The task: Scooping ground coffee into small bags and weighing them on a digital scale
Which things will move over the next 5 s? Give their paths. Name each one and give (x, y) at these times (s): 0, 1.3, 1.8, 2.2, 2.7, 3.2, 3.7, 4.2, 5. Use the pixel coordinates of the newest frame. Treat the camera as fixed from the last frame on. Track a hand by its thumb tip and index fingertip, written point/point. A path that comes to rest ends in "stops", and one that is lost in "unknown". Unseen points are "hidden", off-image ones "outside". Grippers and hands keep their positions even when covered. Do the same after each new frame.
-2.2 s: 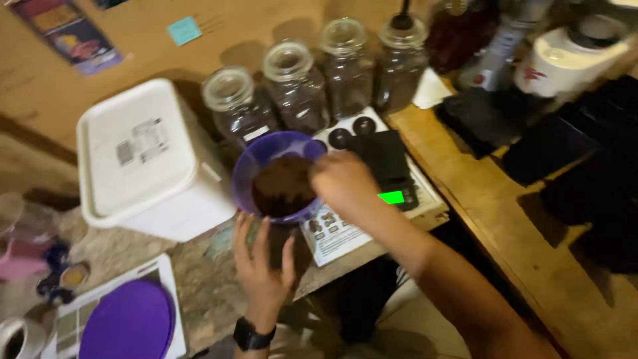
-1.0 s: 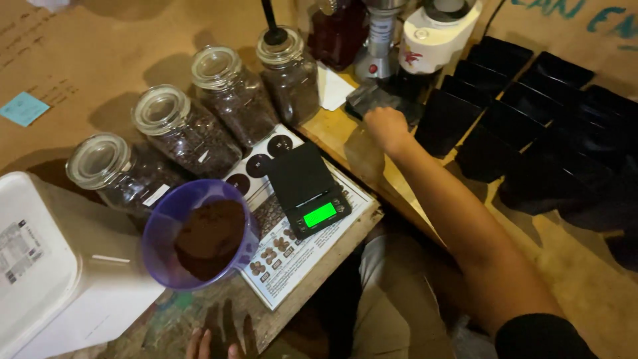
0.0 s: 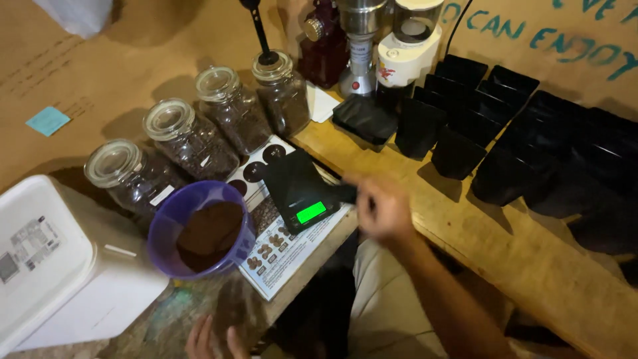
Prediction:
small black pouch: (346, 193) (276, 329) (252, 340) (261, 330) (252, 321) (259, 319) (237, 318) (247, 309) (232, 298)
left hand: (228, 325)/(209, 319) (294, 355)/(284, 344) (280, 348)/outside (264, 356)/outside (288, 353)/outside (259, 357)/(257, 320) (261, 338)/(235, 297) (269, 321)/(225, 303) (185, 328)/(164, 320)
right hand: (367, 191)/(343, 179) outside/(289, 345) (289, 350)/(280, 346) (303, 331)/(306, 331) (293, 343)/(305, 344) (286, 346)/(297, 345) (280, 338)/(275, 326) (285, 336)/(287, 317) (278, 297)/(292, 320)

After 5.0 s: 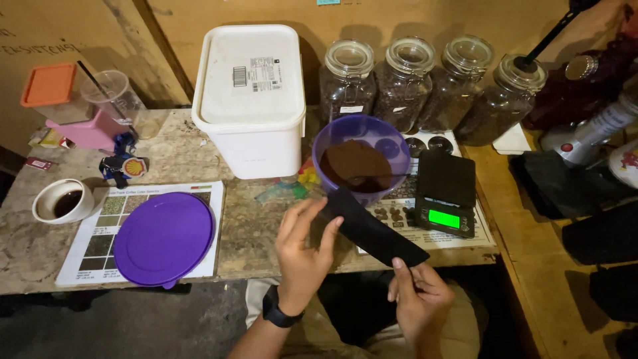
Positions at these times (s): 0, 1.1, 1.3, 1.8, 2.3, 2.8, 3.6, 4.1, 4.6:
small black pouch: (374, 230) (362, 215) (359, 208) (347, 194) (322, 172) (297, 148) (299, 150) (304, 152) (312, 152)
black spoon: (374, 179) (374, 179) (374, 179) hidden hidden hidden (380, 200) (368, 199) (393, 183)
purple bowl of ground coffee: (361, 159) (361, 159) (361, 159) (361, 159) (361, 159) (363, 156) (375, 180) stops
left hand: (336, 220)/(327, 202) (312, 219)/(309, 221) (309, 219)/(304, 223) (316, 209)/(289, 169) (354, 196)/(334, 159) (345, 165)/(293, 122) (342, 170)/(302, 126) (341, 170)/(304, 131) (349, 172)/(315, 140)
right hand: (398, 260)/(394, 286) (392, 236)/(405, 260) (394, 224)/(412, 243) (378, 226)/(375, 239) (360, 220)/(357, 226) (365, 202)/(370, 200) (397, 203)/(400, 207) (384, 201)/(382, 204) (405, 184)/(399, 189)

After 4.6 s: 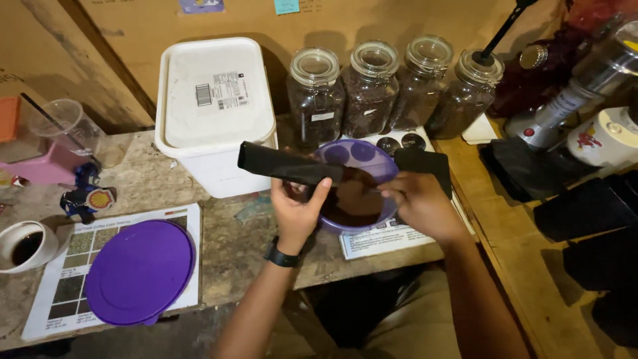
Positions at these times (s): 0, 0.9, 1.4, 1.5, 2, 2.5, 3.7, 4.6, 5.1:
small black pouch: (289, 167) (321, 168) (303, 175) (294, 178) (273, 190) (268, 189) (308, 174) (273, 183) (276, 179)
black spoon: (373, 188) (375, 180) (390, 168) (390, 160) (348, 194) (354, 191) (371, 165) (340, 195) (360, 183)
left hand: (329, 183)/(291, 155) (354, 163)/(333, 159) (310, 164)/(319, 165) (297, 166)/(308, 167) (278, 185)/(287, 184) (279, 183)/(286, 185) (330, 159)/(327, 167) (292, 174)/(290, 174) (301, 169)/(292, 168)
right hand: (385, 189)/(380, 194) (382, 184)/(376, 183) (433, 180)/(415, 168) (427, 168)/(417, 166) (343, 196)/(347, 199) (367, 191)/(362, 193) (405, 175)/(379, 160) (340, 196)/(341, 201) (381, 178)/(376, 181)

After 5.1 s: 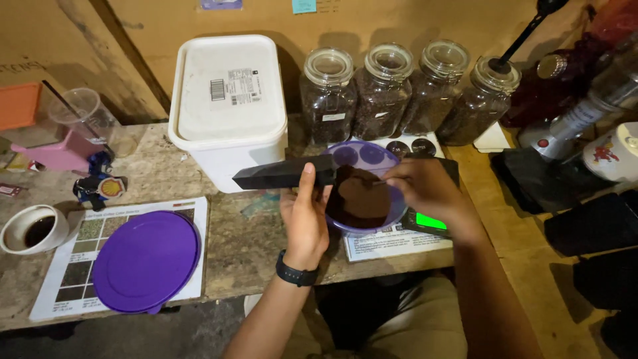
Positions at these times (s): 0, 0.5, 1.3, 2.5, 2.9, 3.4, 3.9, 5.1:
small black pouch: (285, 175) (314, 167) (315, 171) (271, 241) (271, 248) (275, 248) (283, 254) (359, 273)
black spoon: (369, 184) (386, 169) (395, 166) (357, 201) stops
left hand: (311, 166)/(302, 165) (344, 158)/(332, 160) (322, 161)/(331, 164) (246, 247)/(237, 230) (249, 246)/(249, 239) (259, 252)/(255, 243) (263, 257)/(262, 267) (319, 262)/(322, 250)
right hand: (390, 180)/(385, 183) (410, 172)/(406, 169) (435, 169)/(428, 169) (301, 238)/(296, 241) (301, 244)/(297, 240) (301, 249)/(299, 248) (311, 261)/(311, 265) (379, 279)/(376, 283)

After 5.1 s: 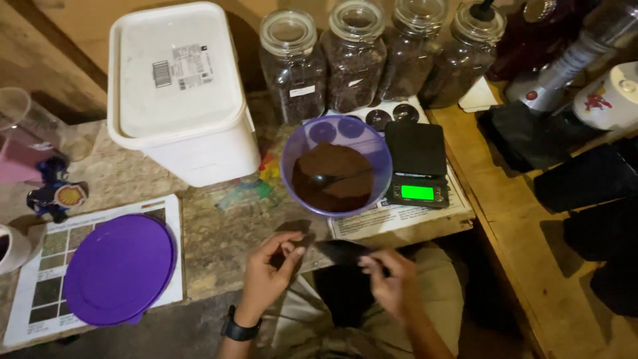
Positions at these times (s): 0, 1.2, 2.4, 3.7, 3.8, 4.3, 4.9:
small black pouch: (344, 253) (435, 131) (435, 133) (337, 200) (319, 186) (301, 168) (300, 168)
black spoon: (337, 177) (337, 177) (337, 177) hidden hidden hidden (358, 153)
left hand: (300, 249)/(302, 236) (302, 240)/(300, 231) (304, 240)/(301, 235) (367, 228)/(330, 169) (347, 209)/(304, 155) (328, 179)/(290, 143) (323, 178)/(289, 143)
right hand: (365, 258)/(363, 262) (444, 162)/(447, 163) (453, 148)/(458, 138) (358, 223)/(362, 222) (369, 199)/(364, 194) (358, 178)/(362, 172) (365, 165)/(365, 158)

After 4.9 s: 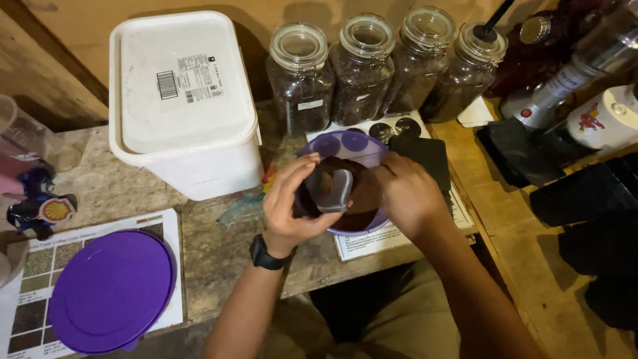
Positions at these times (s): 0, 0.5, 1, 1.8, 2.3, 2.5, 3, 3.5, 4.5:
small black pouch: (324, 191) (329, 193) (338, 195) (342, 197) (324, 186) (320, 185) (324, 199) (400, 164) (447, 152)
black spoon: (371, 171) (416, 185) (356, 192) (392, 193) (405, 172) (370, 182) hidden hidden (367, 188)
left hand: (347, 202)/(314, 166) (351, 209)/(320, 169) (350, 214)/(330, 176) (361, 212)/(339, 175) (347, 200)/(307, 162) (348, 197)/(303, 160) (347, 221)/(301, 169) (364, 226)/(303, 155) (355, 211)/(303, 152)
right hand: (378, 184)/(378, 176) (491, 212)/(462, 196) (349, 215)/(351, 202) (434, 195)/(422, 188) (451, 186)/(441, 178) (401, 200)/(385, 189) (334, 220)/(347, 179) (378, 182)/(408, 173) (477, 185)/(482, 163)

